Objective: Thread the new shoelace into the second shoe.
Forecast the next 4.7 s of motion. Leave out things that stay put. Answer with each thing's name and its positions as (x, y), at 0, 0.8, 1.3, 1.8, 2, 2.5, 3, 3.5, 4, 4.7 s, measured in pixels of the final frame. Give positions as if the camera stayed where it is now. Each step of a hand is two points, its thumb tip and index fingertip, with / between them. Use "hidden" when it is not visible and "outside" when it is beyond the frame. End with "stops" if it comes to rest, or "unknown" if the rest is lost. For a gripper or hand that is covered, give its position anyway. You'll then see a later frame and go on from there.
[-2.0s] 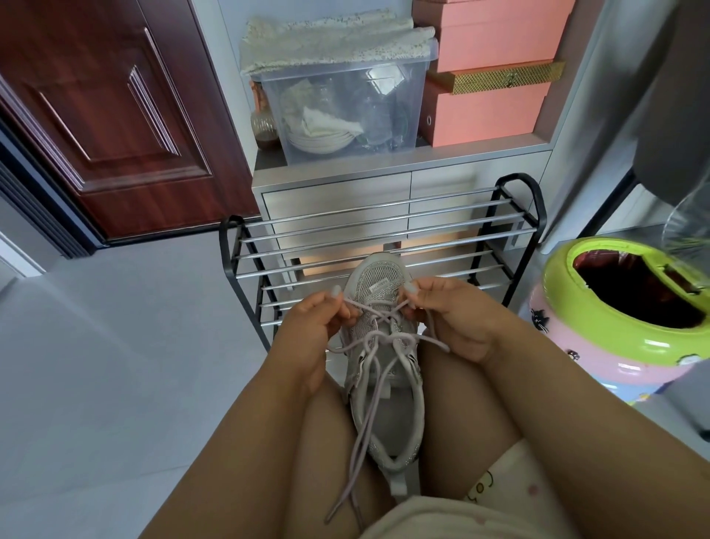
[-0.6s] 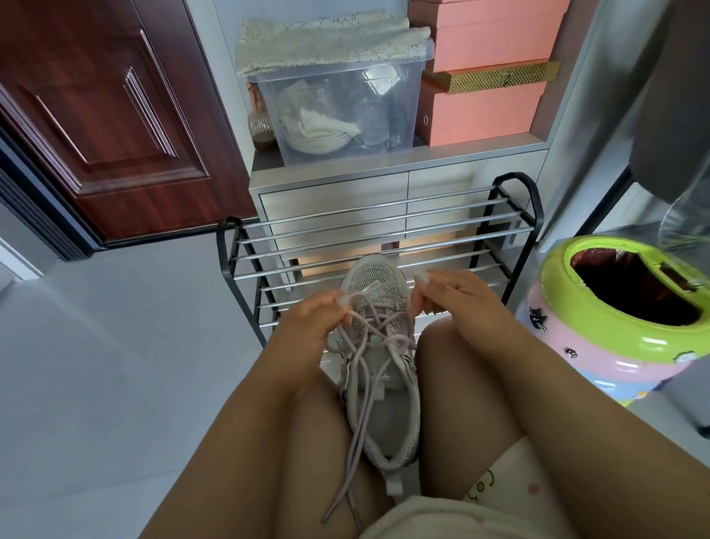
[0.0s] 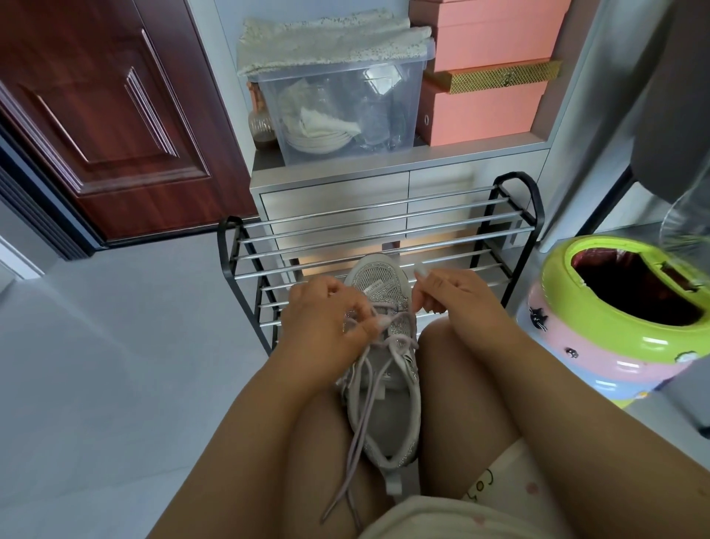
left hand: (386, 317)/(373, 328) (373, 298)/(372, 302) (404, 306)/(391, 305) (344, 268)/(347, 280) (343, 284)/(343, 295) (353, 330)/(344, 337) (353, 324)/(344, 321) (354, 324)/(348, 326) (374, 344)/(360, 343) (362, 352)/(359, 353)
right hand: (413, 265)/(411, 308) (406, 269)/(406, 311) (416, 259)/(406, 302) (415, 260)/(403, 308) (404, 271)/(404, 309) (378, 330)/(394, 332) (368, 336)/(381, 326) (409, 284)/(422, 298) (371, 340)/(385, 337) (372, 345)/(392, 340)

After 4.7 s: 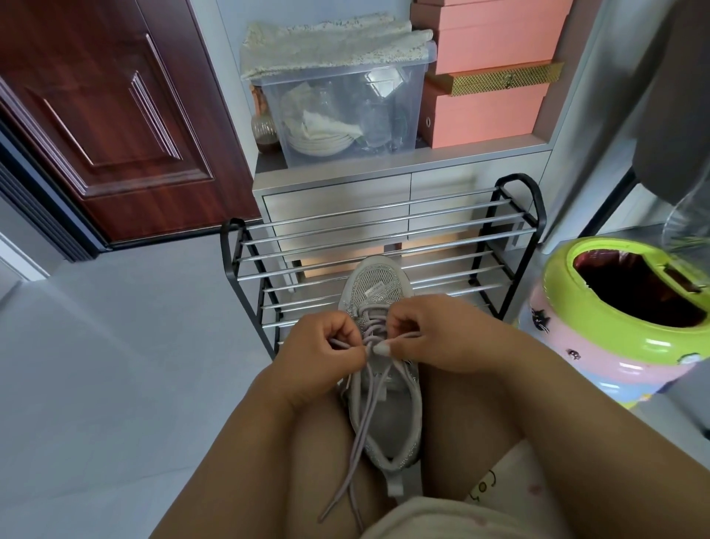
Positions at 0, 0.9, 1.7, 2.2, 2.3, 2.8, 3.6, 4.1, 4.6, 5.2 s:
light grey sneaker: (383, 371) (380, 378) (388, 369) (390, 370) (390, 370) (384, 373) (382, 372) (382, 338) (381, 373) (384, 370)
pale pink shoelace: (374, 349) (363, 349) (384, 347) (402, 346) (403, 346) (381, 349) (384, 349) (390, 342) (376, 356) (375, 345)
left hand: (364, 353)/(361, 354) (334, 307)/(341, 305) (335, 327)/(353, 321) (344, 327)/(360, 321) (351, 330)/(366, 322) (372, 346)/(371, 342) (360, 363)/(367, 331) (349, 368)/(376, 345) (382, 347)/(371, 355) (378, 345)/(371, 353)
right hand: (374, 347)/(393, 341) (355, 369)/(371, 355) (393, 351)/(400, 349) (450, 289)/(445, 300) (476, 267)/(470, 280) (392, 358)/(404, 338) (407, 321)/(411, 334) (319, 458)/(315, 454) (399, 364)/(383, 345) (418, 354)/(402, 318)

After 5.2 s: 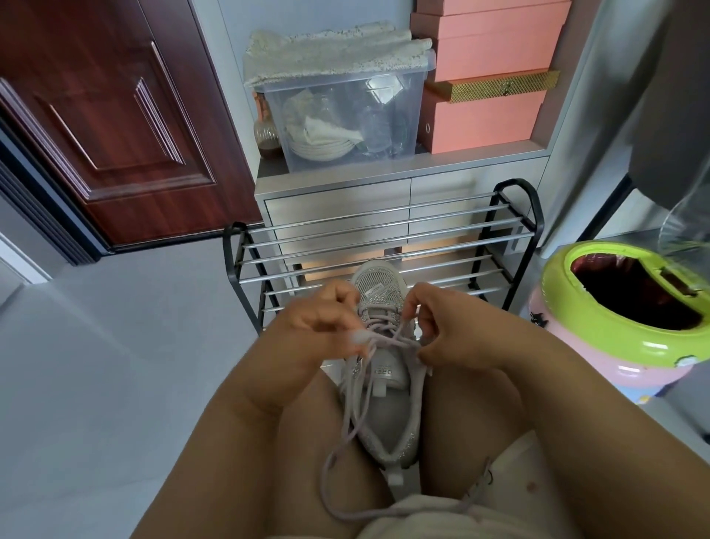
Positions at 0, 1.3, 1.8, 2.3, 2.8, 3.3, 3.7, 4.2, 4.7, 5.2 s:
pale pink shoelace: (375, 343) (395, 353) (394, 353) (384, 355) (378, 375) (374, 377) (375, 373) (368, 354) (373, 344) (381, 365)
left hand: (378, 344)/(371, 352) (411, 351)/(393, 378) (409, 360)/(401, 374) (386, 371)/(359, 384) (370, 381)/(354, 408) (366, 371)/(365, 409) (395, 373)/(384, 407) (364, 353)/(362, 361) (352, 320)/(354, 326) (368, 409)/(370, 405)
right hand: (417, 354)/(402, 319) (408, 361)/(391, 314) (409, 365)/(390, 318) (411, 365)/(395, 330) (388, 391)/(371, 377) (370, 370)/(365, 392) (390, 330)/(360, 353) (408, 280)/(393, 305) (377, 370)/(377, 365) (398, 374)/(387, 368)

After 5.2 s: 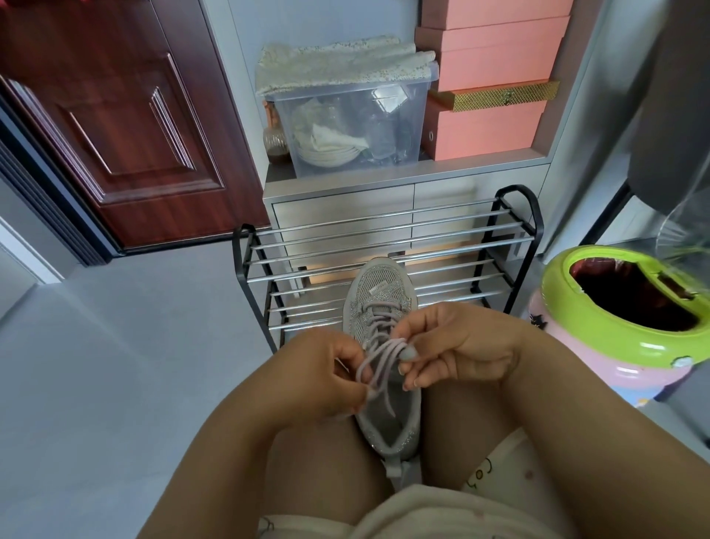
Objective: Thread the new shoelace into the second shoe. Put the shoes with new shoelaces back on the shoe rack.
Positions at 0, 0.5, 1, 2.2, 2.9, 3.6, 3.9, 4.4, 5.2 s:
light grey sneaker: (383, 367) (381, 363) (382, 366) (384, 363) (384, 361) (366, 385) (354, 393) (361, 390) (364, 388)
pale pink shoelace: (383, 353) (380, 348) (381, 355) (382, 345) (384, 341) (363, 353) (355, 364) (362, 378) (364, 380)
left hand: (370, 395)/(371, 390) (360, 395)/(378, 386) (369, 412)/(348, 394) (364, 344)/(346, 354) (361, 340)/(350, 357) (332, 345)/(334, 357) (331, 359)/(332, 362) (344, 373)/(341, 376) (343, 382)/(344, 388)
right hand: (398, 361)/(388, 356) (392, 378)/(370, 379) (405, 381)/(354, 378) (399, 349)/(409, 338) (420, 336)/(426, 341) (397, 334)/(397, 340) (379, 353)/(382, 356) (413, 360)/(420, 367) (426, 360)/(431, 371)

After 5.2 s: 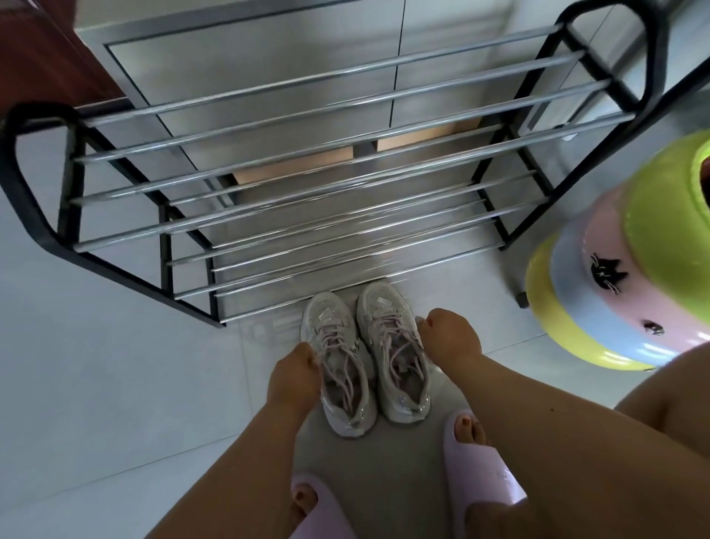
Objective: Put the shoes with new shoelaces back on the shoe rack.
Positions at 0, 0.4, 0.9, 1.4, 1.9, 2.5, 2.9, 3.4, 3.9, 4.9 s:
light grey sneaker: (339, 365) (340, 364) (339, 365) (343, 361) (349, 357) (355, 361) (351, 388) (323, 308) (280, 112) (294, 99)
light grey sneaker: (394, 352) (395, 354) (395, 360) (393, 360) (400, 350) (413, 336) (427, 336) (450, 252) (411, 102) (389, 94)
pale pink shoelace: (337, 353) (337, 354) (336, 355) (346, 349) (354, 345) (359, 341) (352, 347) (324, 223) (277, 37) (285, 41)
left hand: (308, 360)/(311, 370) (303, 340)/(303, 358) (327, 332)/(325, 357) (339, 331)/(308, 339) (338, 339)/(311, 332) (341, 335)/(307, 320) (328, 342)/(297, 316) (279, 217)/(252, 194) (243, 46)/(251, 50) (281, 56)/(307, 82)
right hand: (423, 315)/(432, 334) (416, 311)/(427, 330) (403, 308)/(403, 340) (403, 313)/(402, 336) (419, 311)/(402, 327) (445, 303)/(421, 305) (488, 305)/(438, 291) (569, 167)/(467, 186) outside/(407, 27) outside/(391, 61)

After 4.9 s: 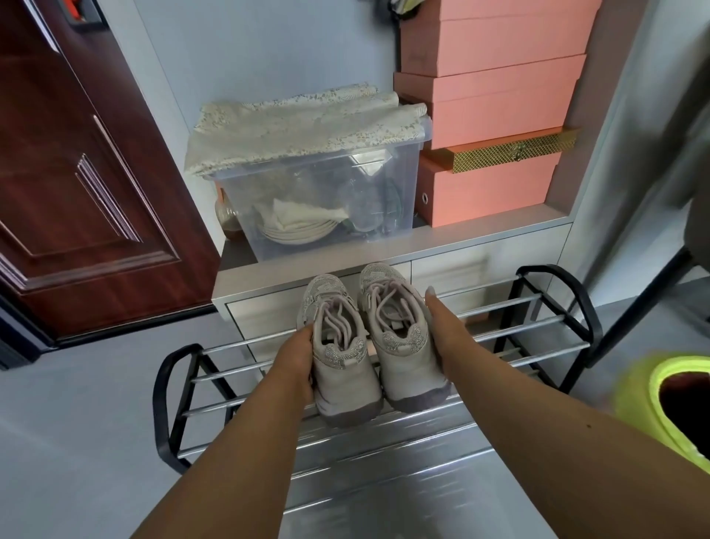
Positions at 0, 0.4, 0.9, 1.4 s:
left hand: (332, 324)/(347, 335) (329, 329)/(333, 344) (304, 320)/(323, 335) (306, 321)/(295, 323)
right hand: (423, 280)/(402, 313) (436, 288)/(420, 318) (445, 285)/(427, 318) (454, 274)/(441, 295)

